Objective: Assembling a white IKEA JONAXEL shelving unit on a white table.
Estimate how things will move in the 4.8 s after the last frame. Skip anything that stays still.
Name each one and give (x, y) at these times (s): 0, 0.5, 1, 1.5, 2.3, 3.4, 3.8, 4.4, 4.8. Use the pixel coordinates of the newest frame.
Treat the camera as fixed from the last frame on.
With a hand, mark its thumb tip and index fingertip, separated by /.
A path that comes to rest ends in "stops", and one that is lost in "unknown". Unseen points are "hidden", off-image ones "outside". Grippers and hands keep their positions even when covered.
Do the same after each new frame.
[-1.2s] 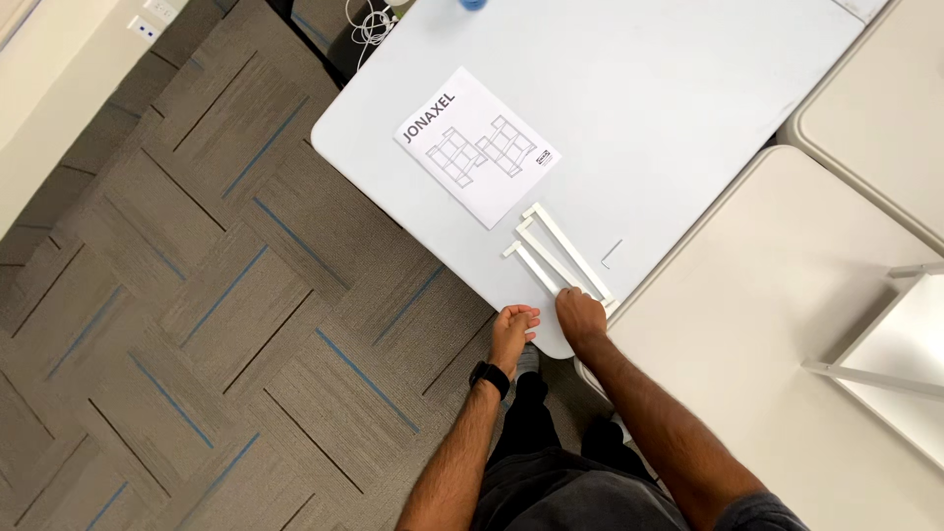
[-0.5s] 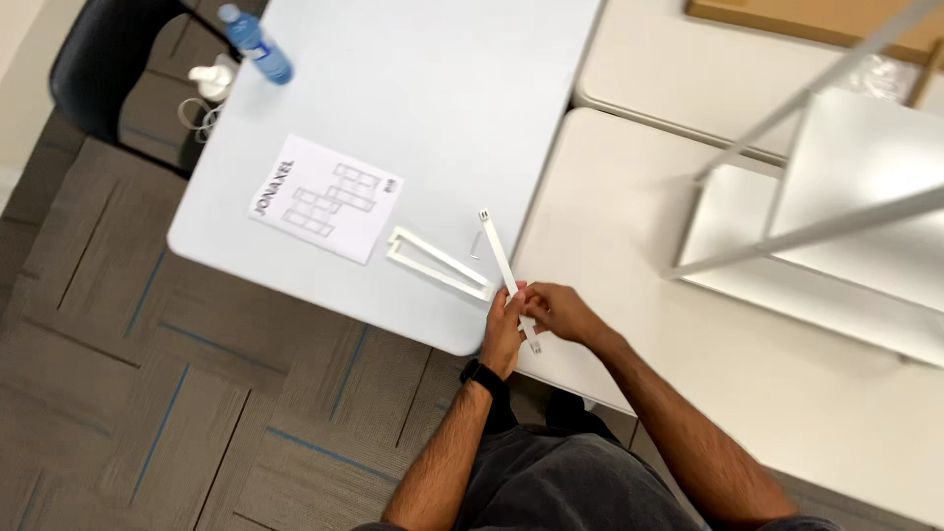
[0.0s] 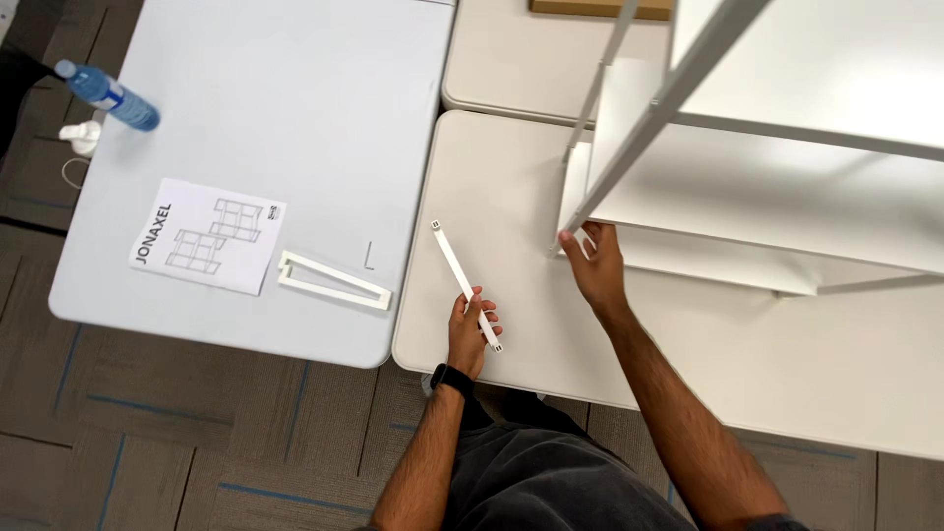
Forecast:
white metal foot bar: (466, 286) (478, 268) (489, 256) (497, 250) (549, 237) (564, 225) stops
white shelving unit: (767, 180) (780, 215) (768, 226) (783, 220) (804, 190) (807, 176) (801, 167) (777, 152) (748, 141)
left hand: (476, 296)/(480, 291) (485, 281)/(491, 278) (492, 267)/(498, 266) (499, 260)/(505, 260) (551, 246)/(552, 244) (571, 232)/(572, 230) (572, 232)/(570, 232) (568, 249)/(562, 240) (564, 246)/(558, 238)
right hand: (560, 234)/(587, 212) (571, 196)/(567, 214) (574, 204)/(579, 207) (600, 200)/(599, 209) (640, 210)/(629, 232) (650, 205)/(635, 237) (651, 205)/(636, 239) (635, 209)/(623, 237) (624, 211)/(614, 230)

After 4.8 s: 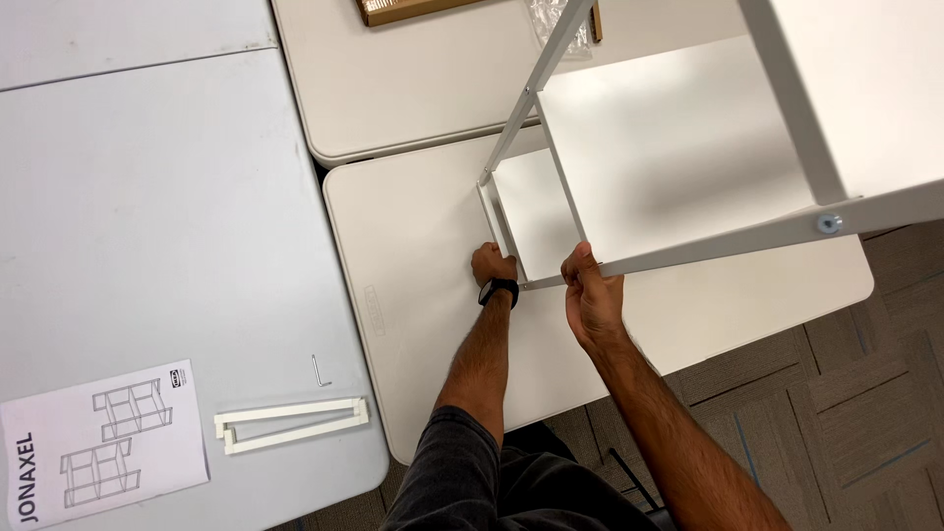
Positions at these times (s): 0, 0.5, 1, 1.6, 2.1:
white metal foot bar: (500, 236) (504, 233) (634, 276) hidden hidden
white shelving unit: (693, 148) (722, 159) (857, 195) (790, 161) (799, 159)
left hand: (510, 259)/(500, 252) (510, 265)/(500, 249) (661, 278)/(633, 221) (619, 203)/(623, 249) (609, 210)/(621, 253)
right hand: (586, 241)/(584, 262) (574, 252)/(572, 254) (715, 289)/(721, 278) (699, 232)/(712, 227) (707, 224)/(713, 234)

